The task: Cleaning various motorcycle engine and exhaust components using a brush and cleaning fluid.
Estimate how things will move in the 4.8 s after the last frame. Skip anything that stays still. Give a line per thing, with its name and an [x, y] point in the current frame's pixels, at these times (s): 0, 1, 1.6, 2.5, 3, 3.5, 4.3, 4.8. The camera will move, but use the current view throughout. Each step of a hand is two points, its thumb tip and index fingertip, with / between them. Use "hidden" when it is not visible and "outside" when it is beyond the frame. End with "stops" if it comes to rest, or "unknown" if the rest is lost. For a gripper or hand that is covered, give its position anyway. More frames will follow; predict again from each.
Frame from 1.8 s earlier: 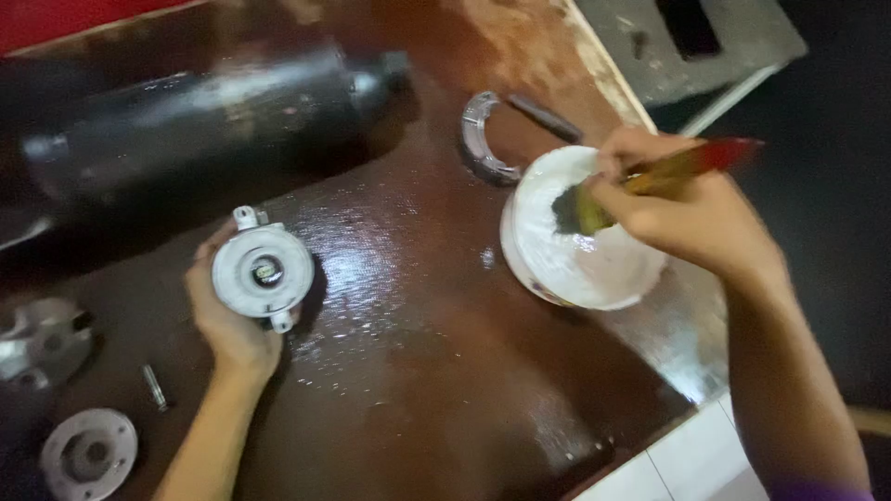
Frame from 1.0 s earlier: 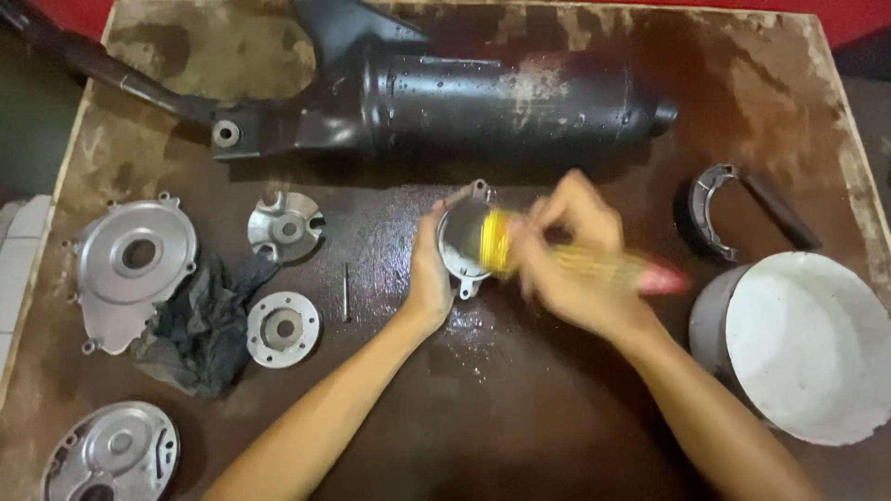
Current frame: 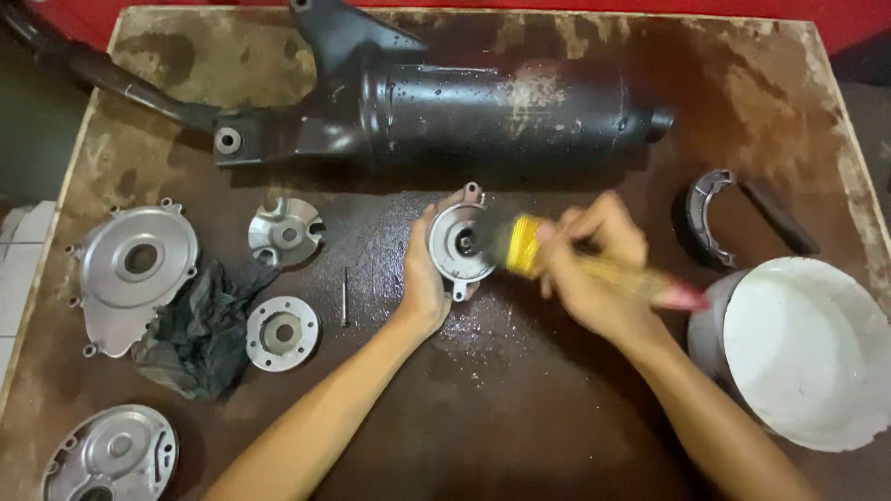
yellow paintbrush with red tip: [585, 267] [588, 271] [557, 313] [581, 276] [579, 270] [590, 270] [577, 294] [569, 297]
right hand: [554, 221]/[579, 229] [541, 232]/[566, 244] [515, 266]/[540, 268] [509, 266]/[525, 267] [514, 267]/[529, 270] [526, 253]/[541, 257] [526, 253]/[542, 253] [526, 247]/[544, 248]

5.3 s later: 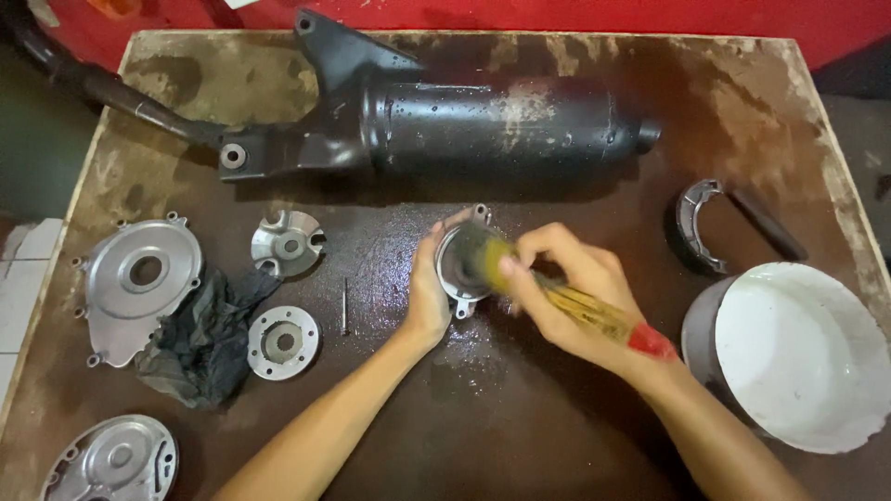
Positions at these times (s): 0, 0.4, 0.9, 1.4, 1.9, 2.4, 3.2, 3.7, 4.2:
yellow paintbrush with red tip: [560, 296] [565, 282] [573, 280] [577, 278] [563, 289] [577, 284] [560, 325] [554, 326] [555, 320]
left hand: [431, 229]/[473, 214] [431, 227]/[474, 215] [436, 228]/[478, 216] [441, 227]/[483, 214] [431, 225]/[472, 212] [432, 228]/[475, 217] [421, 228]/[464, 212] [411, 228]/[452, 212] [418, 228]/[461, 215]
right hand: [518, 253]/[531, 254] [513, 259]/[528, 258] [531, 240]/[548, 237] [524, 244]/[543, 239] [506, 262]/[524, 249] [524, 250]/[544, 258] [509, 296]/[528, 297] [499, 307]/[520, 311] [488, 322]/[519, 324]

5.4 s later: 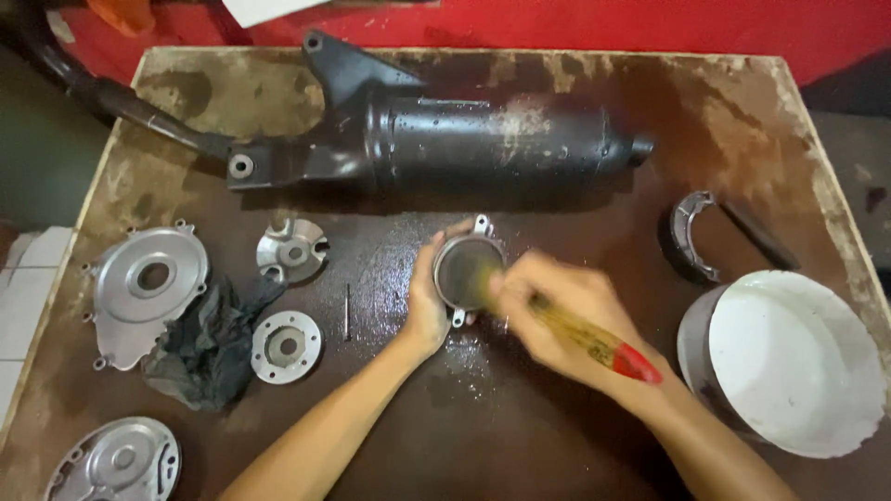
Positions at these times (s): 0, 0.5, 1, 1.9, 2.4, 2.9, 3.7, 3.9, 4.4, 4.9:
yellow paintbrush with red tip: [554, 317] [568, 310] [553, 324] [564, 306] [564, 311] [558, 325] [561, 309] [569, 312] [571, 312] [559, 308]
small round metal housing with two lugs: [469, 271] [476, 268] [472, 250] [469, 265] [480, 264] [475, 282] [459, 264] stops
left hand: [427, 239]/[466, 227] [441, 240]/[483, 213] [452, 246]/[459, 223] [440, 231]/[470, 210] [442, 227]/[465, 208] [419, 234]/[469, 219] [411, 230]/[459, 228] [410, 234]/[461, 232] [415, 238]/[472, 247] [412, 233]/[472, 246]
right hand: [489, 311]/[504, 315] [495, 310]/[525, 320] [494, 329]/[497, 325] [514, 276]/[541, 277] [502, 295]/[525, 302] [491, 319]/[516, 322] [507, 288]/[520, 293] [506, 306]/[512, 307] [517, 292]/[526, 294] [513, 277]/[523, 274]

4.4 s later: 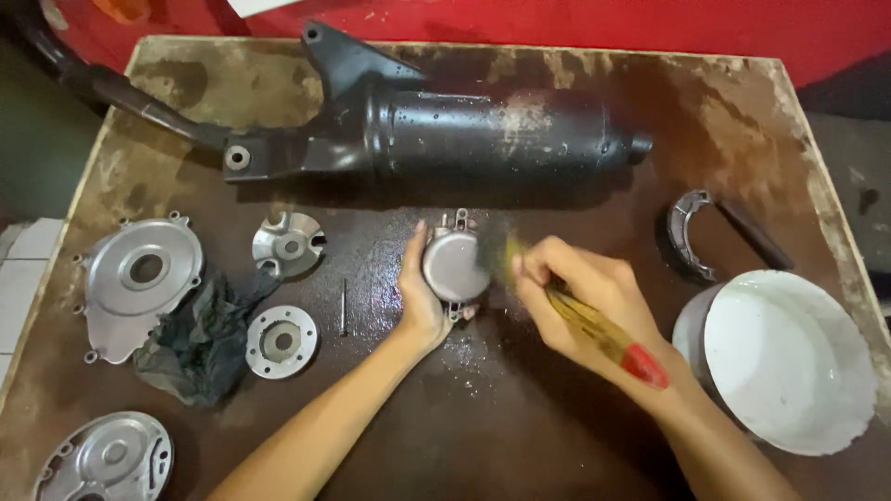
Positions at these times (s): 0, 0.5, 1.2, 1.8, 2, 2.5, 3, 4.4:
yellow paintbrush with red tip: [571, 309] [559, 305] [736, 376] outside outside [646, 332] [568, 300] [542, 301]
small round metal housing with two lugs: [455, 266] [456, 264] [458, 276] [462, 273] [467, 274] [473, 272] [471, 275] [458, 254]
left hand: [414, 234]/[470, 243] [411, 229]/[471, 242] [426, 231]/[485, 263] [435, 227]/[492, 242] [437, 228]/[496, 246] [434, 229]/[497, 254] [439, 227]/[499, 245] [420, 208]/[467, 209]
right hand: [516, 289]/[525, 290] [513, 273]/[523, 271] [650, 339]/[666, 335] [857, 352]/[851, 352] outside [560, 306]/[592, 299] [510, 291]/[527, 294] [508, 282]/[509, 274]

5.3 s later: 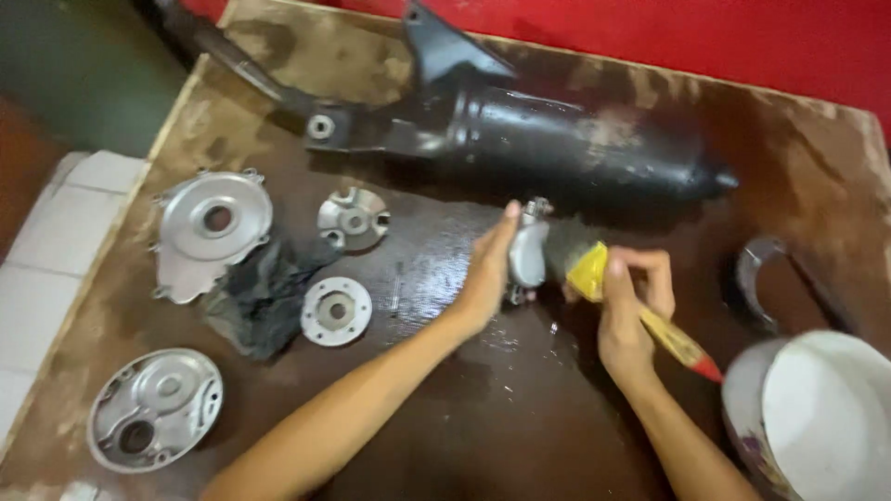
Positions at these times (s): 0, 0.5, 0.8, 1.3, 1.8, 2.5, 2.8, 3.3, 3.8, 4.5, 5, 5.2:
yellow paintbrush with red tip: [629, 301] [476, 228] [280, 153] [260, 159] [255, 195] [450, 171] [644, 343] outside [839, 397] [640, 321] [651, 320] [629, 341]
small round metal housing with two lugs: [528, 253] [370, 153] [216, 100] [212, 127] [200, 126] stops
teardrop-shaped silver gearbox cover: [210, 231] [210, 231] [210, 231] [210, 231] [206, 234] [337, 154] [523, 225] [587, 310] [566, 279] [541, 269] [533, 267] [529, 262]
left hand: [505, 210]/[545, 229] [386, 163]/[377, 136] [243, 115]/[195, 67] [231, 148]/[204, 88] [207, 212]/[144, 181] [289, 122]/[277, 74] [537, 239]/[560, 266] [572, 233]/[628, 268] [530, 210]/[607, 234] [490, 218]/[528, 217] [483, 215]/[520, 221] [477, 212]/[517, 209]
right hand: [613, 263]/[613, 263] [422, 188]/[435, 186] [222, 130]/[241, 123] [204, 150]/[227, 140] [207, 174]/[235, 165] [468, 138]/[447, 123] [652, 288]/[614, 272] [889, 396]/[884, 395] [767, 322]/[778, 318] [615, 276]/[612, 279] [625, 282]/[619, 283] [595, 303]/[601, 306]

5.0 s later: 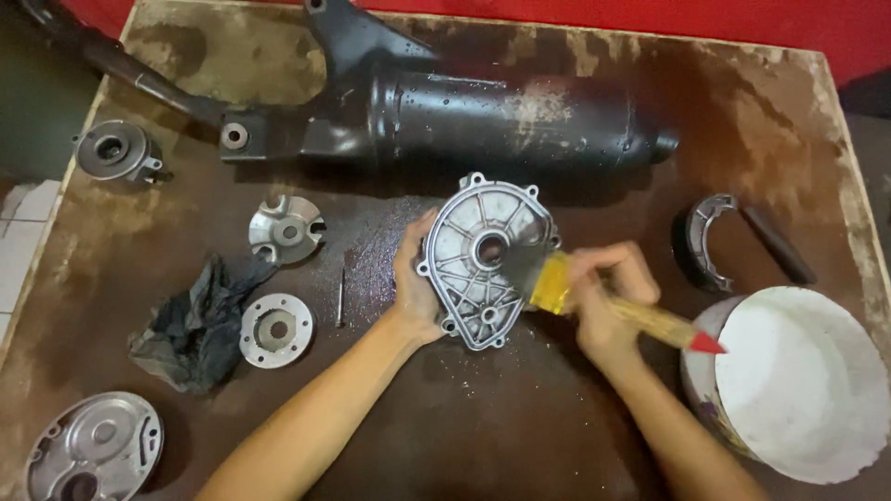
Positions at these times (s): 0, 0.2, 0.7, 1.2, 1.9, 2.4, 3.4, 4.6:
yellow paintbrush with red tip: [610, 302] [590, 326] [578, 320] [572, 328] [597, 291] [583, 289] [580, 285] [592, 322]
teardrop-shaped silver gearbox cover: [486, 260] [478, 257] [474, 254] [477, 258] [482, 252] [488, 254] [499, 269] [457, 241]
left hand: [426, 213]/[468, 213] [418, 211]/[462, 202] [415, 202]/[480, 199] [420, 210]/[467, 202] [424, 205]/[466, 202] [429, 207]/[479, 207] [453, 220]/[505, 223] [391, 197]/[449, 184]
right hand: [581, 265]/[575, 267] [552, 291]/[559, 293] [544, 291]/[546, 289] [531, 301]/[538, 294] [577, 251]/[594, 266] [562, 257]/[583, 261] [560, 250]/[579, 254] [566, 290]/[581, 307]

